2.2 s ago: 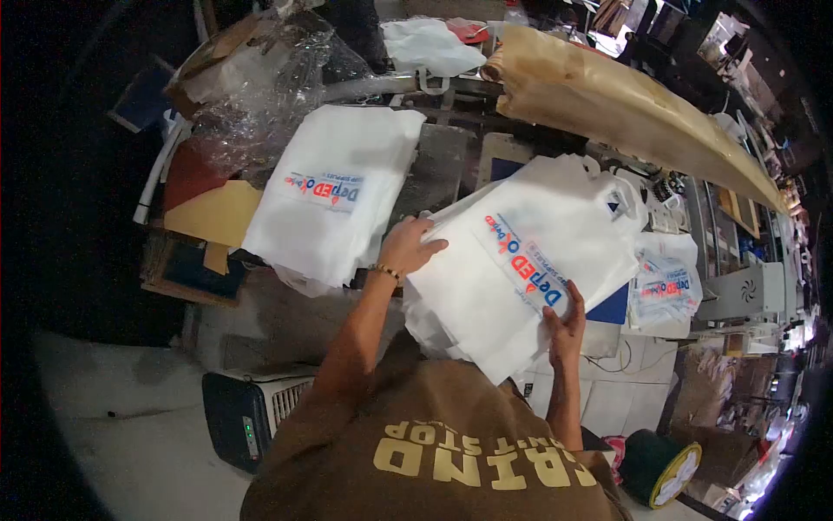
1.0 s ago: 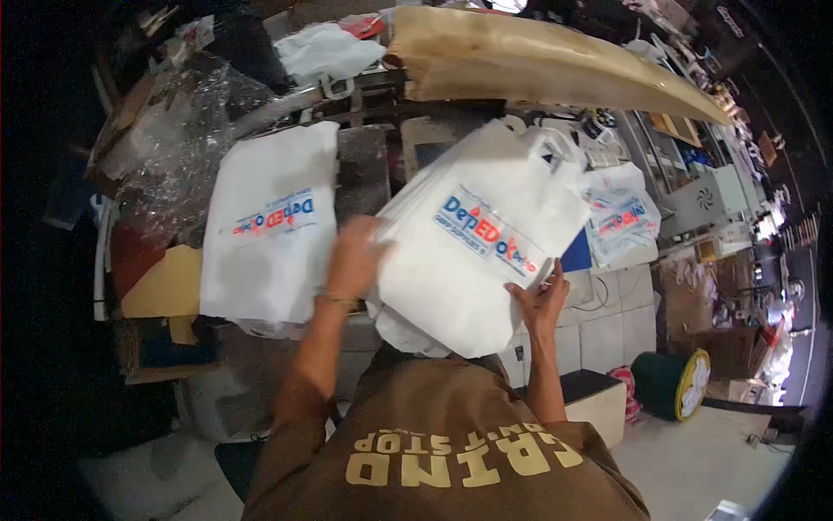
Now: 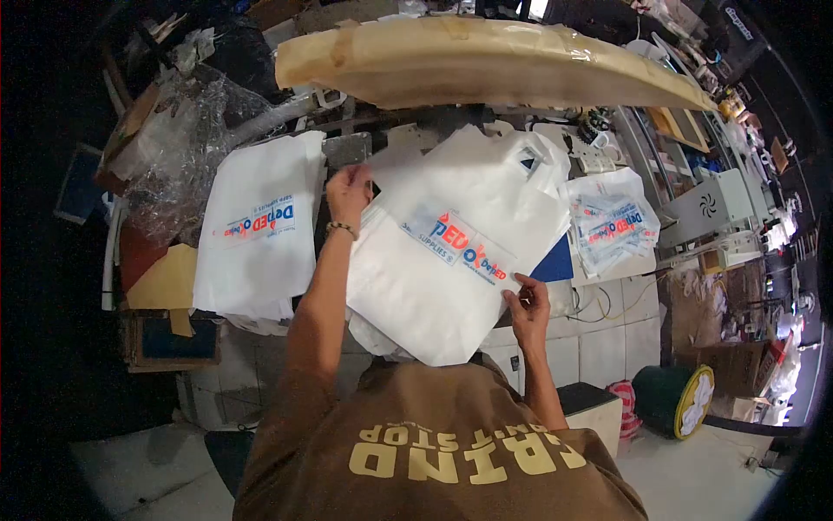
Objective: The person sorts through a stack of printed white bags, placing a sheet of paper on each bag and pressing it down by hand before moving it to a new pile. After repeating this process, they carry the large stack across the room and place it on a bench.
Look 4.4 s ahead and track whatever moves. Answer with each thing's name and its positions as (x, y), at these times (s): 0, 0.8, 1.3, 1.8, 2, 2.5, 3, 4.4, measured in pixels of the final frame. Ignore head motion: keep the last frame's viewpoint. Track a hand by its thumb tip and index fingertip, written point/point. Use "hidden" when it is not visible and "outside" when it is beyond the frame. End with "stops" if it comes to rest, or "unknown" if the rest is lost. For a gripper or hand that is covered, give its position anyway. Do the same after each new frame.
white printed tote bag: (456, 254) (456, 254) (358, 229) (189, 197) (216, 202) (263, 226) stops
translucent transfer sheet: (423, 215) (339, 386) hidden hidden hidden hidden hidden hidden
translucent transfer sheet: hidden hidden (459, 233) (459, 233) (459, 233) (459, 233) (459, 233) (426, 344)
left hand: (366, 167)/(369, 169) (320, 373)/(316, 369) (341, 305)/(299, 248) (117, 165)/(118, 143) (129, 217)/(136, 199) (213, 272)/(219, 263) (426, 223)/(425, 197) (380, 381)/(380, 375)
right hand: (507, 290)/(518, 273) (484, 267)/(495, 235) (341, 376)/(313, 349) (326, 219)/(318, 221) (317, 144)/(287, 168) (291, 246)/(295, 216) (492, 288)/(518, 266) (507, 227)/(504, 208)

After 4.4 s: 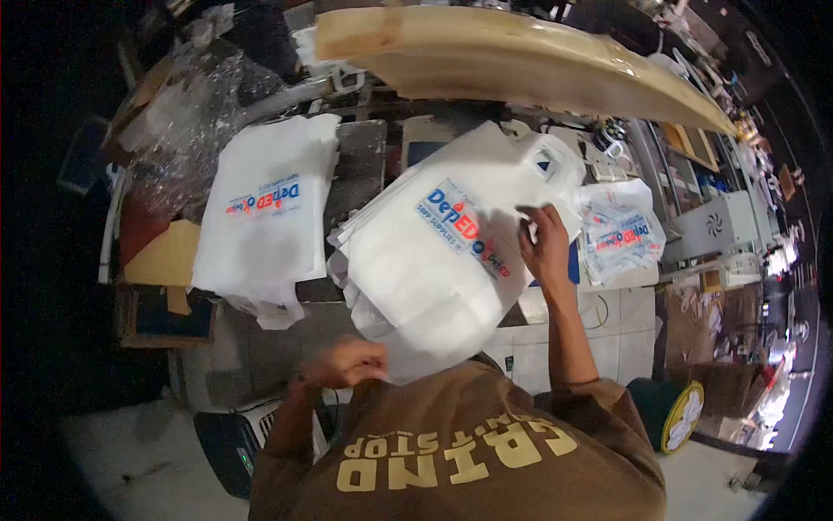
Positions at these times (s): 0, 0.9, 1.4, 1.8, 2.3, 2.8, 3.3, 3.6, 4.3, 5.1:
white printed tote bag: (456, 237) (357, 237) (265, 228) (272, 207) (265, 208) (265, 208) (265, 208) (265, 208) (265, 208) hidden
white printed tote bag: hidden (462, 231) (462, 231) (462, 231) (462, 231) (462, 231) (455, 236) (440, 255) (351, 274) (274, 210)
translucent transfer sheet: hidden (471, 223) (471, 223) (471, 223) (471, 223) (476, 229) (474, 313) (343, 361) hidden hidden
left hand: (381, 373)/(381, 368) (367, 347)/(353, 317) (212, 223)/(203, 223) (227, 197)/(213, 190) (461, 193)/(455, 166) (457, 197)/(456, 195) (446, 356)/(441, 351) (332, 399)/(331, 390) (328, 332)/(330, 310) (227, 204)/(211, 192)
right hand: (520, 227)/(519, 209) (369, 190)/(374, 178) (282, 187)/(286, 160) (308, 221)/(305, 192) (496, 239)/(511, 210) (520, 238)/(520, 216) (486, 192)/(480, 168) (438, 192)/(427, 166) (352, 185)/(344, 177) (291, 211)/(298, 180)

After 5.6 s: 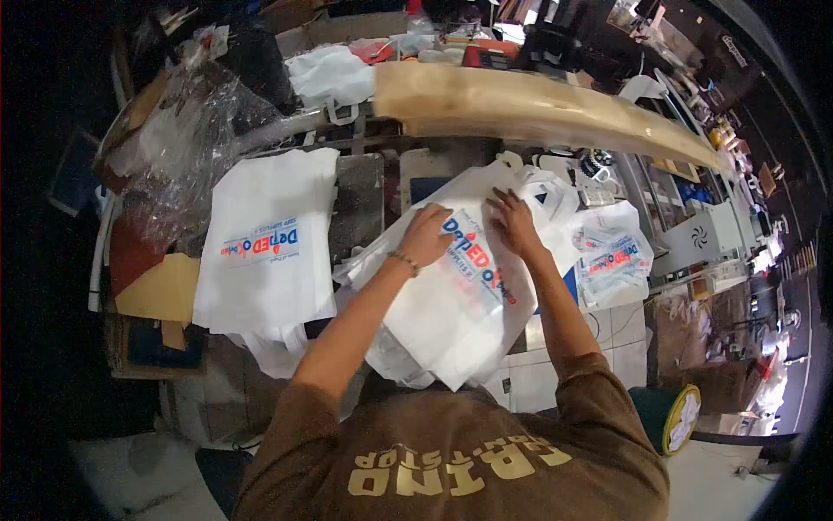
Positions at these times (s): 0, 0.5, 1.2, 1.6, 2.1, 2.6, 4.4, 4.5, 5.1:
white printed tote bag: (462, 276) (462, 276) (462, 276) (462, 276) (458, 274) (452, 280) (263, 242) stops
translucent transfer sheet: (476, 260) (481, 262) (484, 264) (488, 268) (466, 354) hidden hidden hidden hidden
left hand: (450, 233)/(447, 211) (459, 215)/(457, 207) (461, 212)/(460, 209) (467, 257)/(467, 256) (427, 404)/(427, 400) (375, 410)/(367, 398) (295, 229)/(282, 218) (388, 259)/(380, 235) (407, 241)/(397, 230)
right hand: (492, 218)/(486, 196) (492, 226)/(489, 201) (492, 226)/(490, 202) (495, 225)/(489, 203) (469, 226)/(458, 197) (437, 206)/(438, 195) (464, 238)/(461, 216) (492, 246)/(493, 220) (499, 257)/(501, 230)

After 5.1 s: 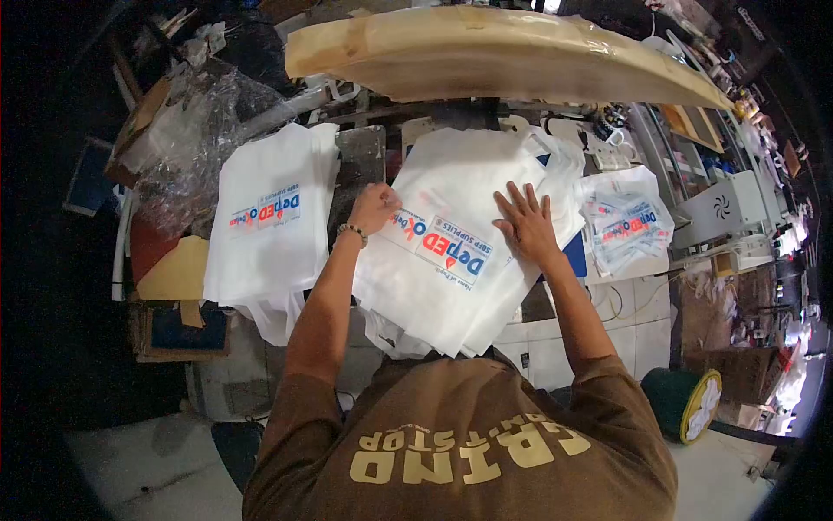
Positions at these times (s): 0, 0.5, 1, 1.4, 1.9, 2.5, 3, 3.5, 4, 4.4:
white printed tote bag: (445, 241) (445, 241) (445, 241) (438, 240) (388, 232) (281, 221) (270, 222) stops
white printed tote bag: hidden hidden hidden hidden (502, 231) (502, 231) (461, 236) (462, 232) (447, 226) (447, 226)
translucent transfer sheet: (439, 237) (428, 256) (380, 349) hidden hidden hidden hidden hidden hidden hidden
translucent transfer sheet: hidden hidden hidden hidden (461, 236) (461, 236) (461, 236) (461, 236) (439, 232) (434, 286)
left hand: (404, 208)/(395, 197) (418, 286)/(422, 283) (356, 386)/(356, 387) (375, 225)/(359, 213) (314, 215)/(302, 211) (231, 225)/(221, 222) (410, 219)/(399, 193) (429, 197)/(426, 167) (422, 252)/(421, 251) (403, 331)/(401, 328)
right hand: (497, 221)/(499, 192) (494, 222)/(500, 191) (494, 221)/(515, 185) (481, 253)/(505, 215) (487, 246)/(503, 217) (502, 254)/(516, 231) (514, 263)/(549, 252) (509, 254)/(520, 234) stops

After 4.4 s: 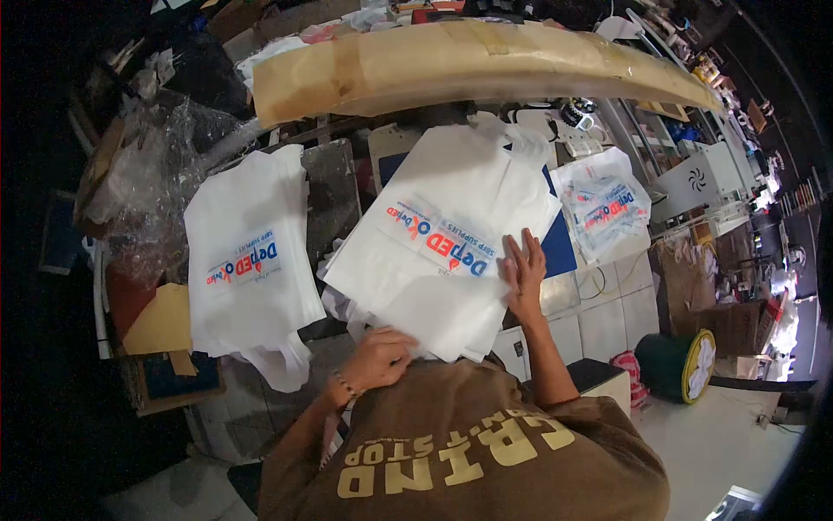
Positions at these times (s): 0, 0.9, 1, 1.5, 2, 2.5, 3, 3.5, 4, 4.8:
white printed tote bag: (432, 242) (432, 243) (428, 242) (315, 253) (250, 259) stops
white printed tote bag: hidden hidden hidden (427, 253) (427, 253) (427, 253) (446, 246) (441, 244) stops
translucent transfer sheet: hidden hidden hidden (442, 244) (442, 244) (442, 244) (442, 244) (442, 242) (436, 275) hidden
left hand: (406, 355)/(404, 353) (370, 218)/(356, 217) (363, 220)/(351, 219) (236, 264)/(233, 267) (200, 290)/(193, 289) (357, 227)/(347, 199) (409, 214)/(390, 186) (395, 203)/(390, 196) (431, 316)/(435, 312) (362, 224)/(348, 221)
right hand: (505, 259)/(508, 239) (502, 263)/(526, 231) (504, 260)/(519, 232) (502, 261)/(512, 233) (492, 261)/(504, 226) (487, 276)/(505, 229) (489, 276)/(510, 231) (488, 278)/(508, 231) (504, 260)/(509, 231) (494, 260)/(516, 224)

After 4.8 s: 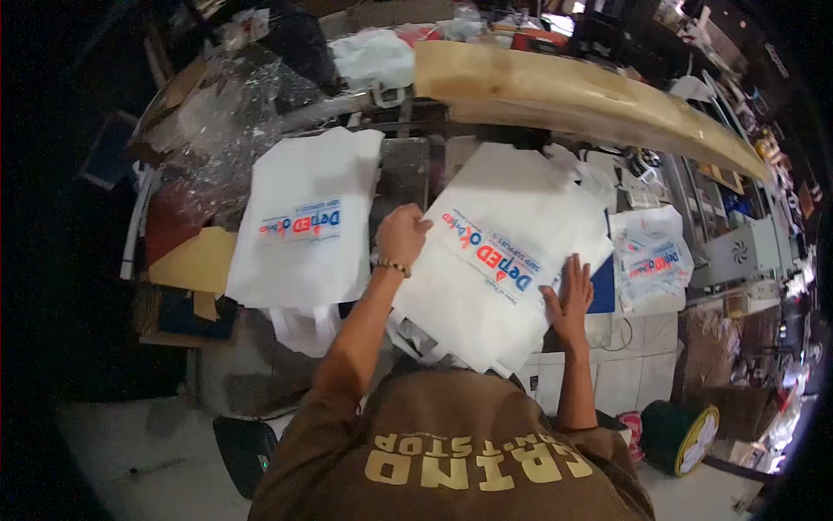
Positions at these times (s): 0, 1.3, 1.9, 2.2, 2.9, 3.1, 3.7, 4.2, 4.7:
white printed tote bag: (492, 257) (305, 220) (305, 220) (305, 220) (305, 220) (305, 220) hidden hidden hidden
white printed tote bag: hidden (499, 255) (499, 255) (499, 255) (499, 255) (488, 252) (301, 224) stops
translucent transfer sheet: hidden (512, 254) (507, 260) (502, 286) hidden hidden hidden hidden hidden
left hand: (431, 220)/(418, 213) (476, 225)/(478, 196) (487, 281)/(483, 280) (480, 330)/(476, 330) (420, 242)/(410, 227) (423, 230)/(412, 221) (241, 237)/(236, 238) (480, 229)/(483, 204) (490, 223)/(486, 225)
right hand: (543, 285)/(571, 255) (532, 294)/(567, 258) (567, 281)/(569, 259) (571, 282)/(571, 259) (537, 282)/(560, 251) (535, 284)/(563, 248) (540, 281)/(559, 251) (564, 268)/(568, 249) (572, 269)/(572, 251)

